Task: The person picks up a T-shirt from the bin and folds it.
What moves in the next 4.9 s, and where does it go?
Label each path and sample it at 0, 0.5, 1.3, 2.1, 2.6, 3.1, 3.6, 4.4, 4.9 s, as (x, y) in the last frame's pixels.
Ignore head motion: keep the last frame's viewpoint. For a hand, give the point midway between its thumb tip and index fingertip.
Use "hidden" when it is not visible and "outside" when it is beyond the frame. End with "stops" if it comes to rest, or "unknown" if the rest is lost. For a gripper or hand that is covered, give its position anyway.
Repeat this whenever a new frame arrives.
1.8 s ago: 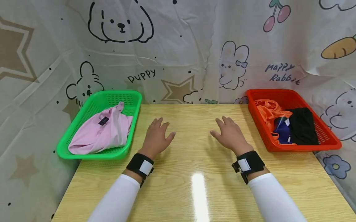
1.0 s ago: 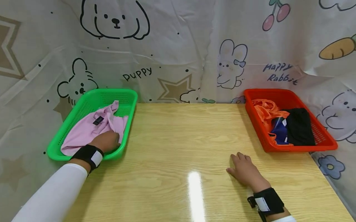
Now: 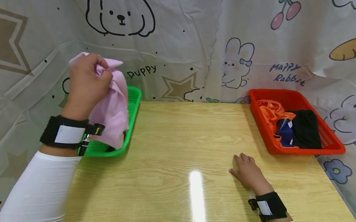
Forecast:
pink T-shirt: (110, 105) (152, 132) (179, 155) (182, 154) (187, 161) (184, 160) (180, 157) (189, 155) (189, 135)
left hand: (106, 72) (206, 123) (193, 173) (161, 155) (173, 147) (191, 192) (160, 174) (162, 162) (161, 135)
right hand: (226, 161) (227, 162) (234, 160) (205, 160) (193, 188) (183, 139) (198, 154) (212, 155) (213, 133)

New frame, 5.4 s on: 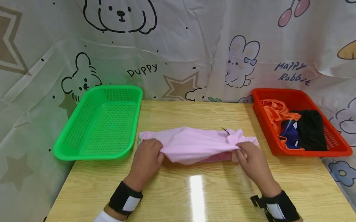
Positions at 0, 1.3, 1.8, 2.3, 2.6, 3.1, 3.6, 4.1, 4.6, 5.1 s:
pink T-shirt: (196, 146) (199, 159) (200, 165) (199, 169) (196, 168) (198, 165) (202, 164) (205, 163) (209, 160) (204, 149)
left hand: (158, 148) (151, 137) (154, 168) (173, 152) (173, 149) (175, 146) (165, 146) (159, 150) (151, 154) (145, 130)
right hand: (229, 147) (217, 130) (228, 171) (187, 147) (188, 150) (195, 147) (218, 144) (222, 137) (244, 129) (254, 106)

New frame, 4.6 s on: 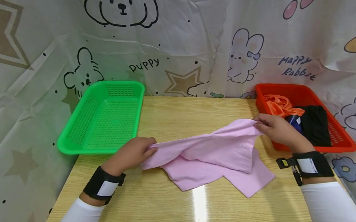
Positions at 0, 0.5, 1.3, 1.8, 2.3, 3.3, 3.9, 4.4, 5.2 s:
pink T-shirt: (210, 155) (206, 144) (203, 138) (200, 141) (200, 136) (199, 127) (199, 130) (197, 141) (196, 139)
left hand: (153, 149) (147, 125) (146, 102) (163, 119) (154, 133) (167, 147) (151, 153) (139, 173) (164, 156)
right hand: (246, 124) (257, 101) (240, 90) (222, 112) (222, 144) (230, 132) (239, 161) (240, 180) (225, 154)

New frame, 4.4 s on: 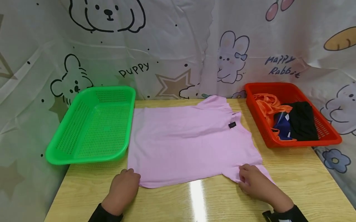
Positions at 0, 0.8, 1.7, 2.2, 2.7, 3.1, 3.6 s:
pink T-shirt: (190, 143) (189, 141) (191, 129) (191, 131) stops
left hand: (133, 179) (157, 159) (148, 154) (146, 153) (145, 143) (143, 134) (152, 134)
right hand: (234, 179) (218, 154) (226, 170) (237, 154) (230, 136) (218, 119) (219, 116)

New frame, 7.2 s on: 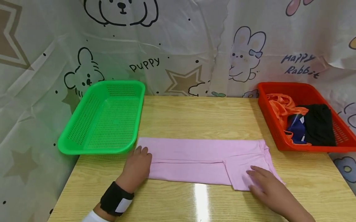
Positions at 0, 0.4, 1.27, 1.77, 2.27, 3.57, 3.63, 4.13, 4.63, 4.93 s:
pink T-shirt: (205, 162) (206, 153) (205, 151) (206, 152) (203, 140) (195, 136) (195, 139) (197, 141) (196, 139) (195, 138)
left hand: (150, 158) (169, 156) (180, 174) (207, 182) (202, 155) (188, 165) (189, 169) (181, 144) (177, 145) (175, 167)
right hand: (239, 177) (228, 160) (218, 129) (193, 127) (195, 125) (205, 174) (207, 180) (210, 142) (209, 134) (206, 170)

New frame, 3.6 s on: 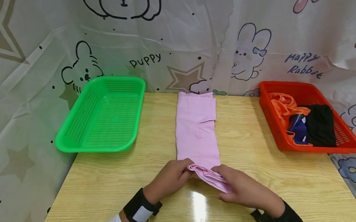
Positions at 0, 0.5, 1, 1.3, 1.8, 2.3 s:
pink T-shirt: (197, 138) (198, 140) (197, 138) (196, 137) (196, 146) (196, 143)
left hand: (191, 168) (182, 143) (178, 144) (176, 166) (173, 171) (172, 123)
right hand: (209, 180) (211, 141) (211, 133) (207, 170) (212, 174) (211, 122)

